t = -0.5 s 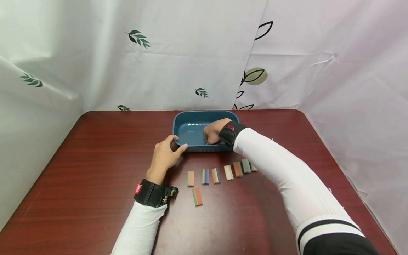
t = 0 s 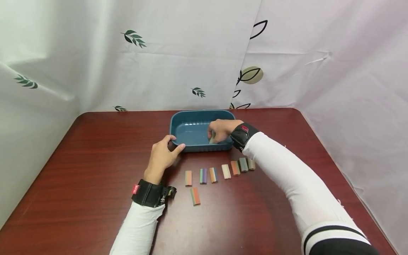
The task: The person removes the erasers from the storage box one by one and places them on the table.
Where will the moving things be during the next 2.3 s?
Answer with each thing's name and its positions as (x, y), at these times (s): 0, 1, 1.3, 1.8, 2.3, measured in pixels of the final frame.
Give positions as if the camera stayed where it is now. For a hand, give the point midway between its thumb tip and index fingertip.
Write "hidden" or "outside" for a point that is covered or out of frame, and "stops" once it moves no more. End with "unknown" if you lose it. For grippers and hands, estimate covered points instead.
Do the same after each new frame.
yellow and green eraser: (212, 139) (216, 135) (217, 141) (214, 170) (211, 191)
right hand: (211, 142) (216, 133) (218, 140) (214, 166) (209, 188)

